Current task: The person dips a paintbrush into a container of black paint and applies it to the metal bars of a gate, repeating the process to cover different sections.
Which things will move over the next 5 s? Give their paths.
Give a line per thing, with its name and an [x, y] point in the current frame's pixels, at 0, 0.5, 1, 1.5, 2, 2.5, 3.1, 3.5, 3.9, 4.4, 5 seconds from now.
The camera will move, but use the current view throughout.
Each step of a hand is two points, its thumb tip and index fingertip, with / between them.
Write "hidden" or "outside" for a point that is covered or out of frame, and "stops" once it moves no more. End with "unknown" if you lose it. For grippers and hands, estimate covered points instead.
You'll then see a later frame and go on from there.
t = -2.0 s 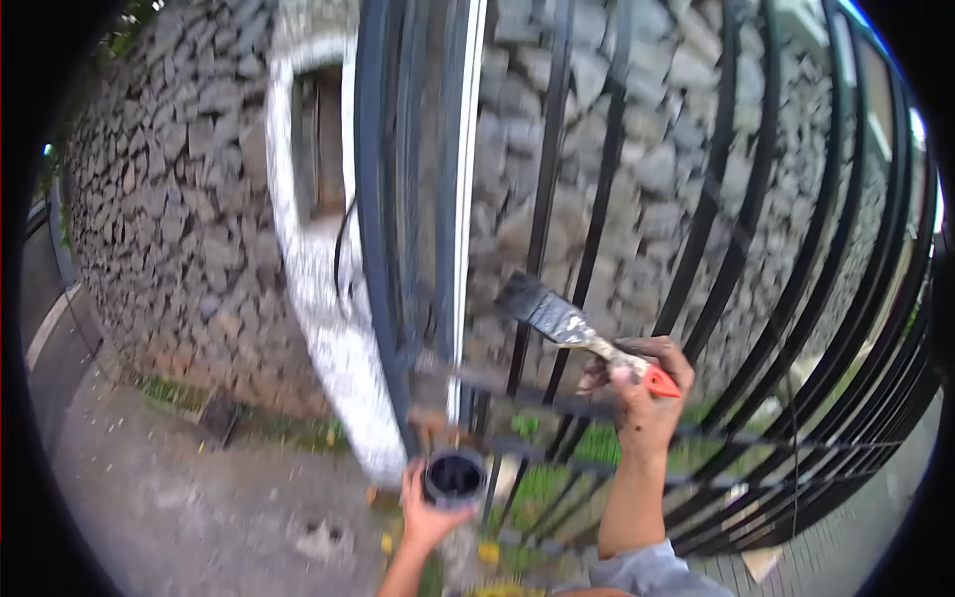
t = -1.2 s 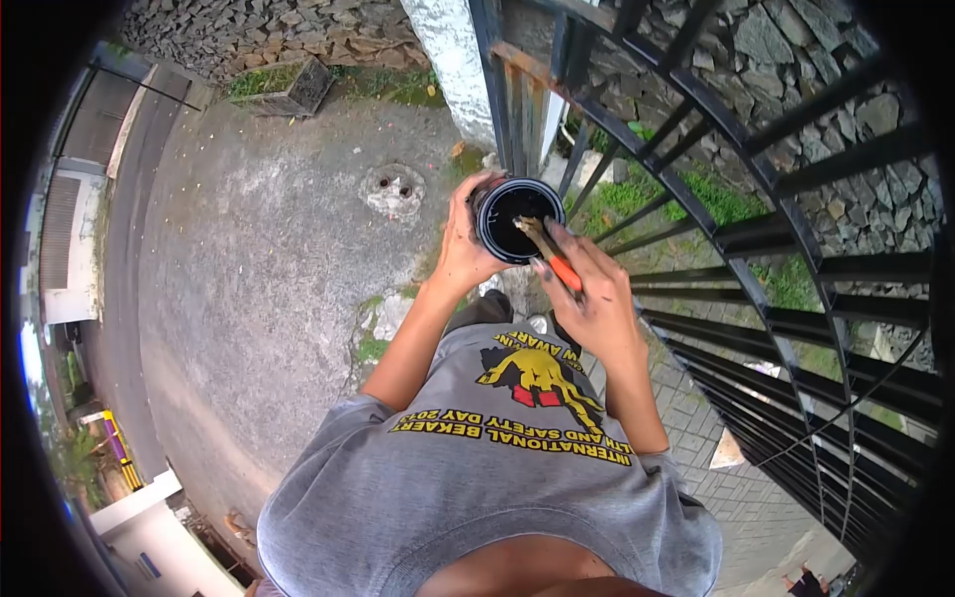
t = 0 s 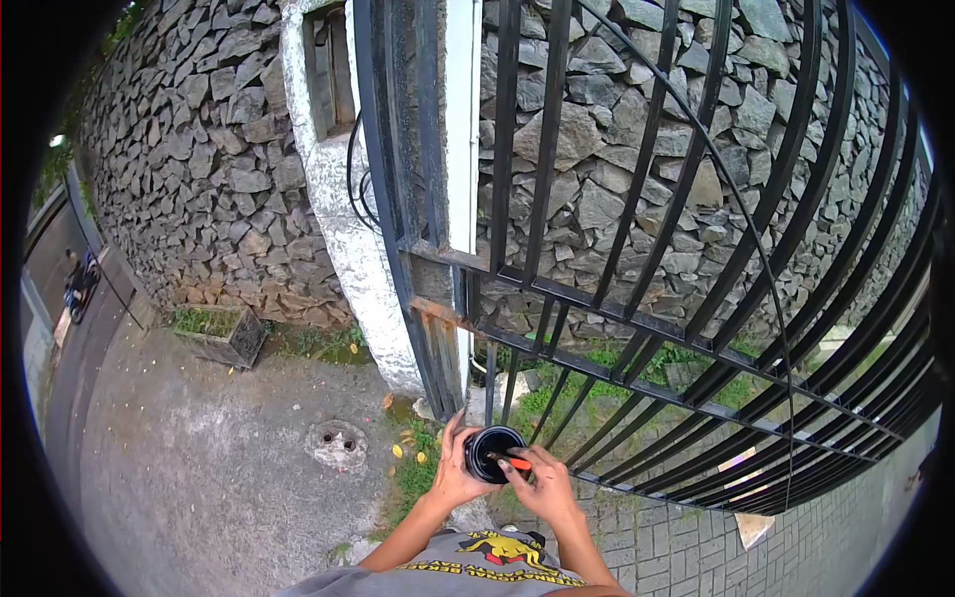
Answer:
paintbrush with orange handle: [506, 458] [424, 461] [387, 407] [399, 351] [428, 339] [393, 336] [377, 335] [385, 336] [387, 341] [389, 344] [399, 352]
small can of black paint: [495, 455] [417, 454] [388, 406] [400, 358] [423, 333] [412, 330] [402, 336] [405, 334] [400, 334] [401, 340] [406, 344]
left hand: [505, 479]/[479, 427] [433, 478]/[398, 431] [403, 430]/[371, 386] [407, 379]/[389, 336] [413, 355]/[428, 308] [395, 353]/[424, 305] [384, 358]/[416, 317] [388, 356]/[416, 313] [385, 357]/[412, 314] [387, 361]/[412, 318] [393, 366]/[416, 321]
right hand: [505, 465]/[512, 450] [422, 467]/[428, 456] [385, 418]/[387, 405] [396, 359]/[403, 348] [427, 343]/[437, 343] [386, 338]/[394, 344] [373, 333]/[380, 343] [383, 334]/[390, 344] [385, 339]/[393, 347] [384, 346]/[391, 354] [393, 356]/[401, 361]

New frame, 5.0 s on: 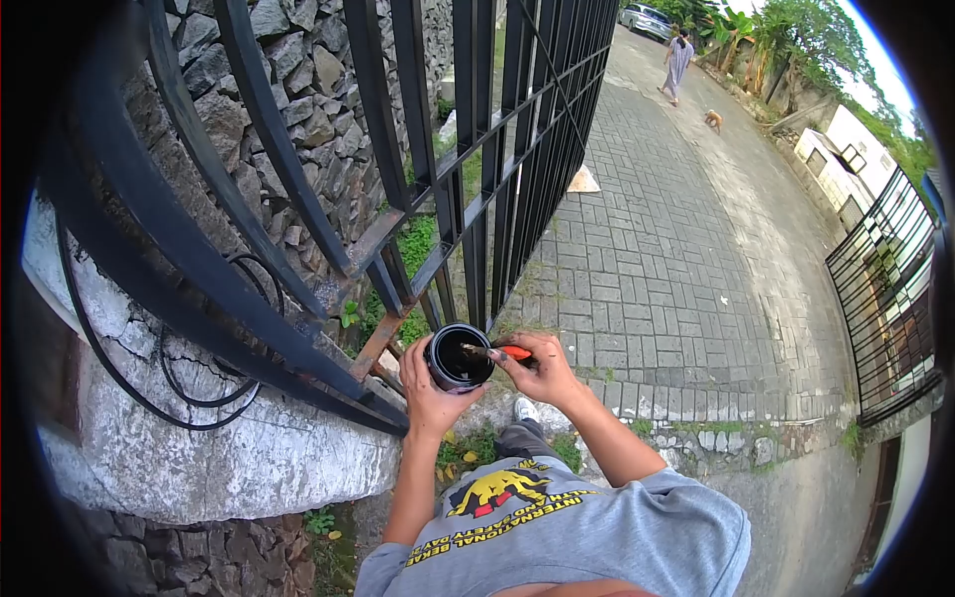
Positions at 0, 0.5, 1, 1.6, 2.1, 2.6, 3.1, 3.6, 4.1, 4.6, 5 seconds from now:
paintbrush with orange handle: [488, 352] [495, 363] [499, 343] [487, 277] [406, 187] [388, 20] outside outside [396, 167] [379, 175] [377, 209]
small can of black paint: [458, 358] [464, 362] [450, 359] [416, 367] [417, 390] [412, 383] [417, 386] [415, 386] [404, 392] [405, 397] [402, 401]
left hand: [481, 383]/[431, 337] [485, 388]/[439, 338] [479, 384]/[423, 340] [454, 385]/[392, 352] [452, 409]/[386, 378] [447, 402]/[381, 372] [451, 404]/[385, 372] [450, 406]/[384, 374] [440, 410]/[372, 379] [439, 414]/[374, 383] [436, 418]/[372, 390]
right hand: [495, 358]/[500, 349] [498, 366]/[504, 358] [504, 341]/[512, 336] [518, 269]/[521, 268] [420, 200]/[428, 178] [380, 37]/[408, 17] outside outside [398, 166]/[407, 145] [384, 179]/[386, 151] [370, 200]/[391, 177]

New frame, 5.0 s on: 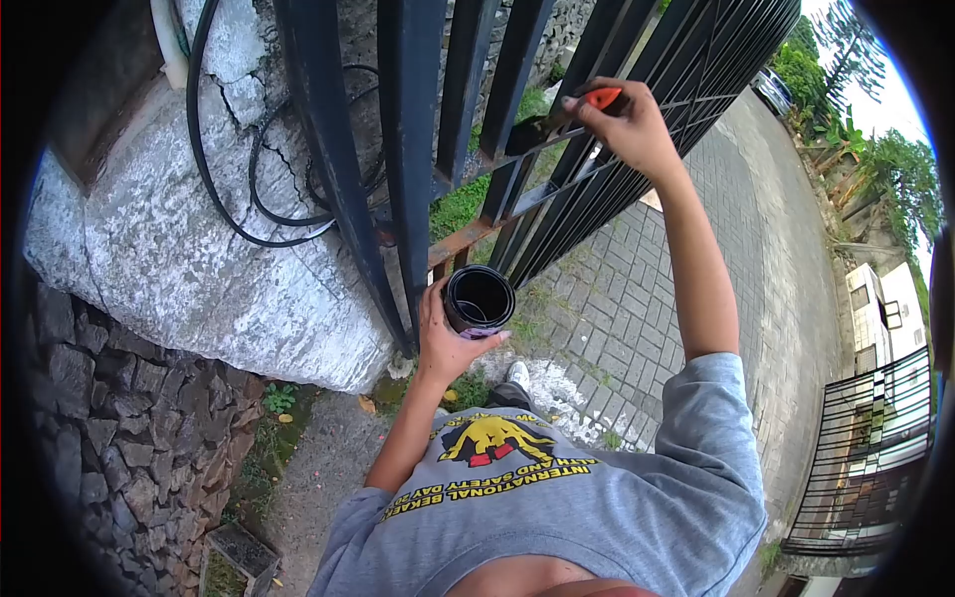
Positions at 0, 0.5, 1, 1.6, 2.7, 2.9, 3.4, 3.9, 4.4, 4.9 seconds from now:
paintbrush with orange handle: [563, 116] [550, 89] [555, 105] [625, 31] hidden hidden hidden hidden outside [694, 27]
small can of black paint: [477, 301] [477, 301] [477, 300] [479, 297] [500, 288] stops
left hand: [502, 332]/[452, 279] [502, 332]/[450, 278] [501, 330]/[451, 278] [503, 327]/[452, 275] [521, 319]/[472, 264] [519, 318]/[470, 263] [510, 316]/[462, 259] [509, 316]/[461, 258] [512, 320]/[465, 261] [517, 321]/[468, 263]
right hand: [566, 106]/[585, 100] [546, 72]/[555, 85] [556, 82]/[571, 96] [632, 21]/[640, 26] unknown

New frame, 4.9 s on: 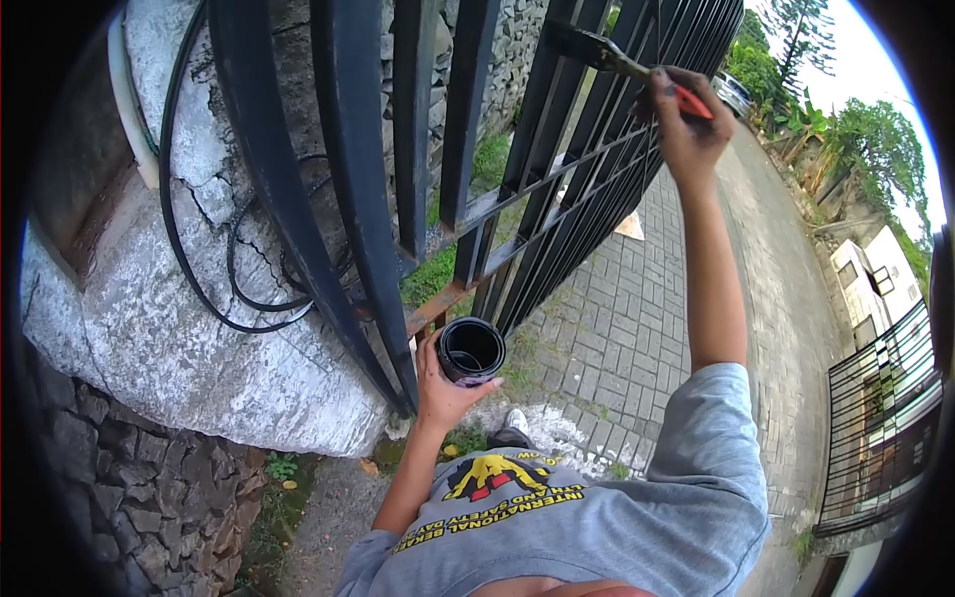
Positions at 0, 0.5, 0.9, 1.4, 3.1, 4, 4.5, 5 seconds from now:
paintbrush with orange handle: [628, 67] [594, 183] [709, 9] hidden hidden hidden hidden hidden
small can of black paint: [470, 351] [460, 357] [503, 314] [523, 295] hidden [546, 275] stops
left hand: [497, 380]/[443, 331] [489, 386]/[430, 337] [528, 343]/[466, 286] [547, 326]/[506, 264] unknown
right hand: [654, 75]/[650, 71] [602, 186]/[613, 183] [742, 26]/[738, 25] unknown

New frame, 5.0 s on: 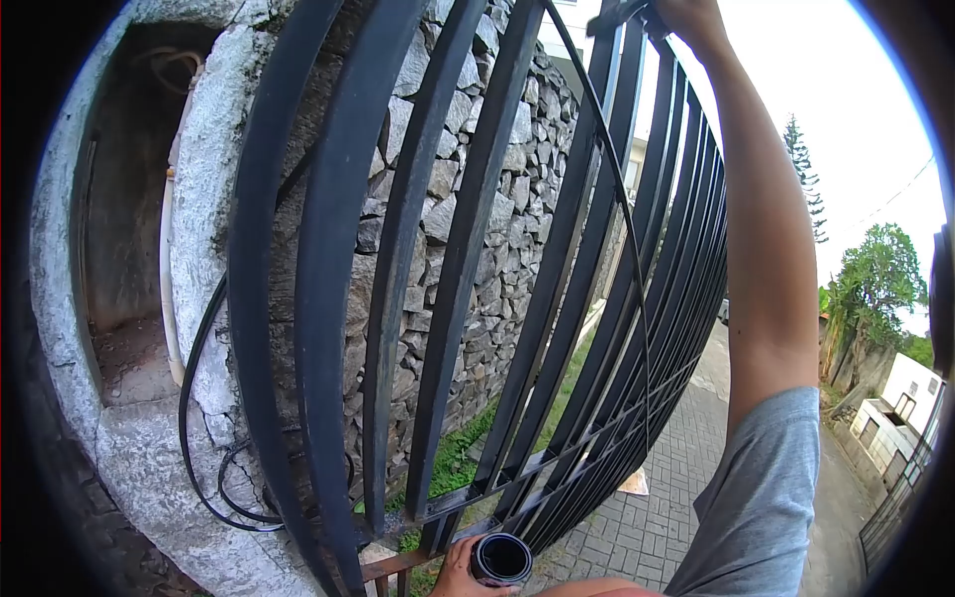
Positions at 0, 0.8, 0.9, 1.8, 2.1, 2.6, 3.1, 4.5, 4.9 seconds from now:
paintbrush with orange handle: [628, 9] outside outside outside outside outside outside [676, 145] [650, 349]
small can of black paint: [500, 561] [487, 554] [486, 554] [481, 556] [483, 558] [484, 565] [484, 569] [503, 575] [507, 576]
left hand: [512, 592]/[475, 530] [499, 585]/[457, 530] [499, 584]/[456, 530] [497, 583]/[453, 531] [497, 587]/[453, 532] [501, 594]/[459, 537] [504, 596]/[456, 538] [528, 596]/[478, 555] [537, 590]/[484, 562]
right hand: outside outside outside outside outside outside outside [708, 147]/[700, 144] [685, 358]/[680, 346]

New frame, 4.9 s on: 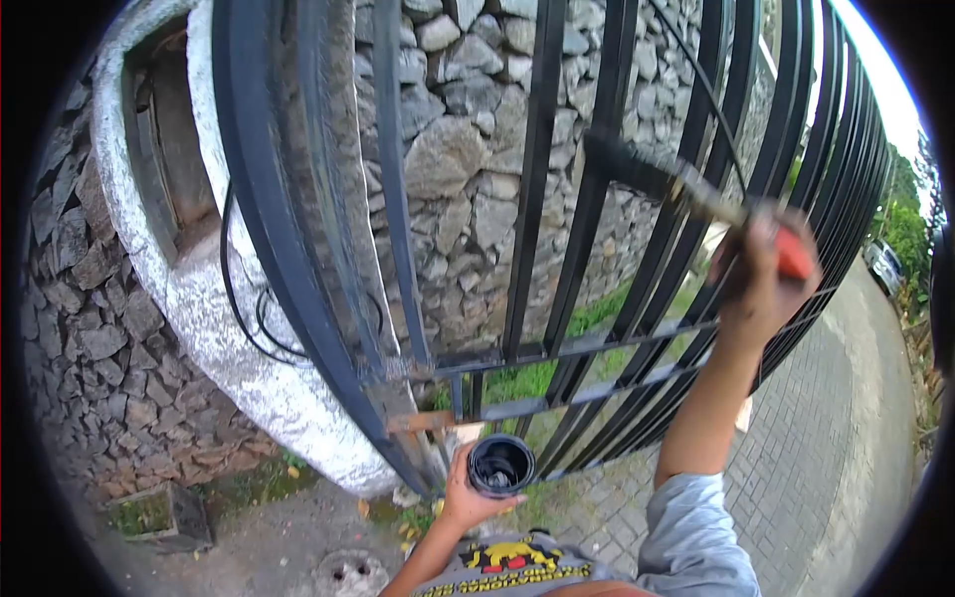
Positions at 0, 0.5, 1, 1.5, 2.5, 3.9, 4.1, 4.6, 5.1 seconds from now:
paintbrush with orange handle: [695, 194] [589, 448] [588, 458] [516, 387] [473, 419] [458, 422] [388, 426] [424, 433] [450, 422]
small can of black paint: [500, 466] [525, 458] [523, 458] [477, 468] [398, 471] [338, 477] [338, 477] [335, 481] [329, 482]
left hand: [524, 496]/[482, 442] [542, 488]/[510, 430] [538, 484]/[511, 432] [503, 492]/[455, 449] [419, 501]/[380, 446] [359, 505]/[320, 451] [358, 505]/[318, 452] [356, 508]/[317, 455] [351, 509]/[311, 458]
right hand: [751, 222]/[752, 205] [612, 458]/[614, 450] [602, 467]/[605, 460] [522, 401]/[524, 394] [467, 453]/[479, 444] [446, 440]/[458, 426] [389, 448]/[401, 432] [418, 452]/[430, 435] [441, 440]/[452, 426]

